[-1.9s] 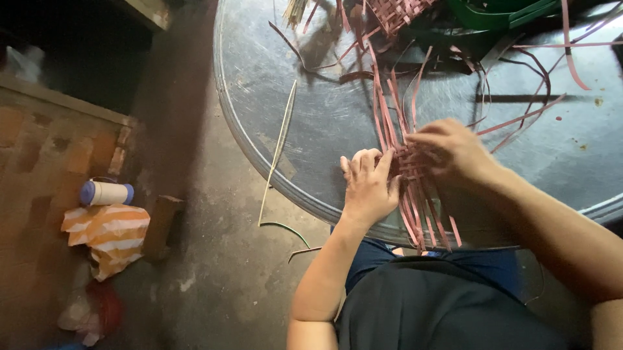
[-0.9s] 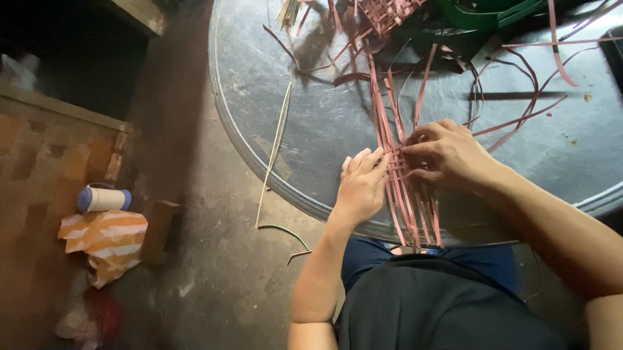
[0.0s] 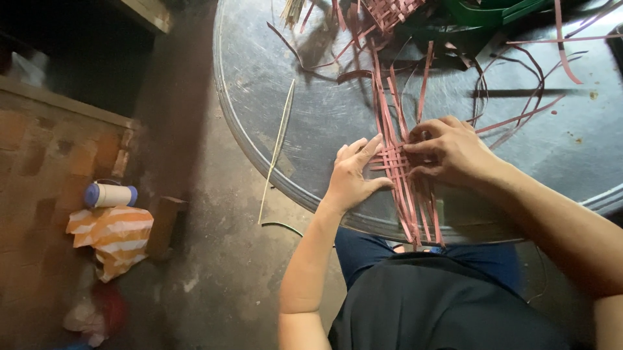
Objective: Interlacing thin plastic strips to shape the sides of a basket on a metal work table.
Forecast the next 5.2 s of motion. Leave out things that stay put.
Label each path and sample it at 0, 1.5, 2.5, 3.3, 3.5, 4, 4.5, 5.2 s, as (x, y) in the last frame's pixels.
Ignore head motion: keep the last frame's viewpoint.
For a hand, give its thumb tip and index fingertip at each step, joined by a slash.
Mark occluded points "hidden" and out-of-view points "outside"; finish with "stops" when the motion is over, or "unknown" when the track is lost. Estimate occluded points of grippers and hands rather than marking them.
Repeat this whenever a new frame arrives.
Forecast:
left hand: (394, 188)/(379, 135) (401, 183)/(391, 158) (397, 185)/(394, 171) (397, 183)/(396, 173) (398, 183)/(396, 173) (399, 184)/(397, 173) (399, 184)/(398, 173) (400, 184)/(382, 159)
right hand: (411, 177)/(403, 151) (410, 180)/(401, 152) (421, 181)/(408, 155) (410, 185)/(402, 157) (408, 184)/(401, 157) (405, 184)/(400, 157) (406, 186)/(400, 156) (428, 144)/(424, 131)

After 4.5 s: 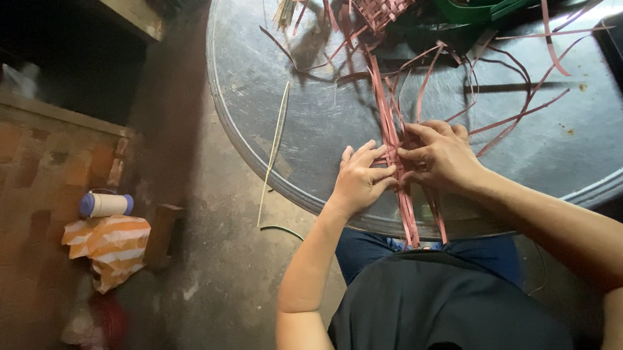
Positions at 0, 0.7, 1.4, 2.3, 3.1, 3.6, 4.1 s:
left hand: (396, 181)/(395, 170) (397, 181)/(379, 157) (401, 184)/(380, 161) (402, 185)/(379, 161) (402, 184)/(383, 159) (403, 175)/(390, 150) (421, 181)/(394, 137)
right hand: (404, 183)/(397, 153) (424, 140)/(419, 128) (427, 135)/(425, 125) (427, 137)/(425, 126) (430, 149)/(428, 147) (428, 151)/(431, 150) (425, 151)/(428, 150)

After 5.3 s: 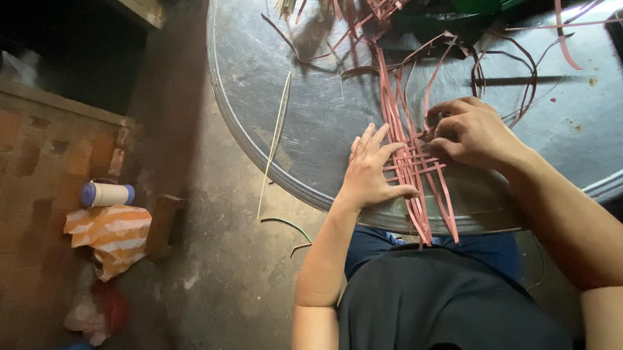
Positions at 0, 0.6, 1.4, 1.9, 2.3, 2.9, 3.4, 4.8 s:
left hand: (417, 192)/(404, 145) (418, 192)/(401, 145) (398, 160)/(406, 146) (392, 156)/(391, 145) (436, 220)/(424, 193) (430, 219)/(418, 199) (390, 206)/(392, 199) (395, 164)/(406, 149)
right hand: (428, 145)/(431, 143) (429, 145)/(433, 143) (430, 143)/(432, 140) (429, 141)/(432, 137) (425, 140)/(430, 137) (428, 142)/(429, 137) (408, 169)/(412, 165) (447, 171)/(437, 160)

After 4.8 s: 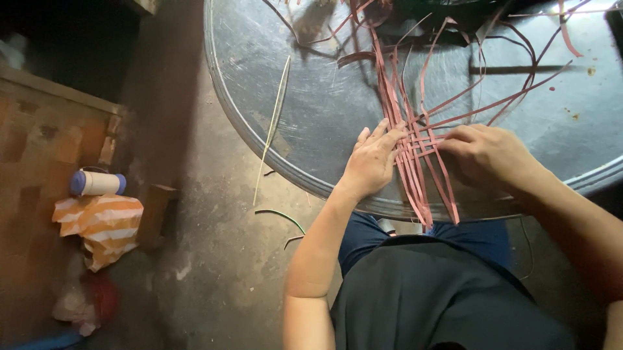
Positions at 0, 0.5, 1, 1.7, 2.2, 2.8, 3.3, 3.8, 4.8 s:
left hand: (394, 151)/(406, 136) (394, 154)/(412, 148) (397, 154)/(405, 151) (397, 156)/(405, 154) (393, 158)/(395, 156) (411, 200)/(400, 185) (404, 205)/(409, 193) (402, 204)/(412, 195) (444, 228)/(442, 196)
right hand: (446, 158)/(437, 147) (453, 155)/(450, 152) (467, 153)/(466, 151) (431, 174)/(427, 166) (414, 187)/(416, 167) (413, 187)/(416, 166) (414, 185)/(414, 165) (410, 182)/(416, 165) (463, 159)/(454, 147)

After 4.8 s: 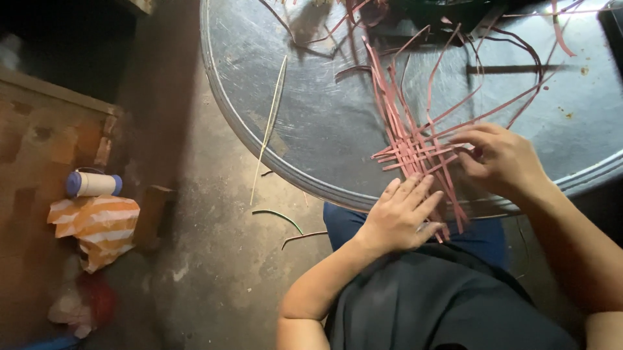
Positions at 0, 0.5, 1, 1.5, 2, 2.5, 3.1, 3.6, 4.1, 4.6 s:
pink woven strip lattice with long loose ends: (409, 153) (403, 150) (401, 146) stops
left hand: (441, 225)/(440, 193) (400, 188)/(396, 167) (390, 173)/(392, 157) (388, 173)/(390, 166) (382, 165)/(391, 154) (381, 161)/(391, 141) (383, 162)/(392, 132) stops
right hand: (460, 156)/(451, 144) (445, 166)/(439, 155) (441, 157)/(427, 153) (450, 159)/(429, 149) (439, 152)/(442, 142) (451, 149)/(443, 145) (438, 145)/(443, 149) (441, 145)/(441, 149) (452, 149)/(449, 137) (452, 160)/(436, 150)

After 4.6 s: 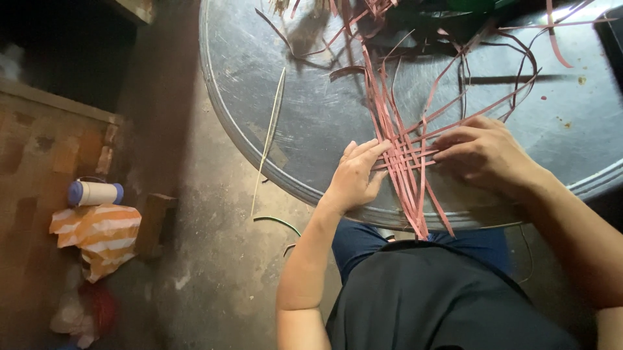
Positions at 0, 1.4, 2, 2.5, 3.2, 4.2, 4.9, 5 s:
left hand: (383, 175)/(389, 144) (402, 170)/(402, 146) (395, 178)/(393, 147) (395, 178)/(395, 156) (396, 178)/(391, 150) (399, 170)/(389, 142) (389, 175)/(377, 143) (390, 177)/(378, 144)
right hand: (451, 170)/(435, 161) (423, 169)/(422, 150) (418, 171)/(413, 151) (415, 169)/(406, 155) (408, 173)/(405, 130) (408, 174)/(408, 139) stops

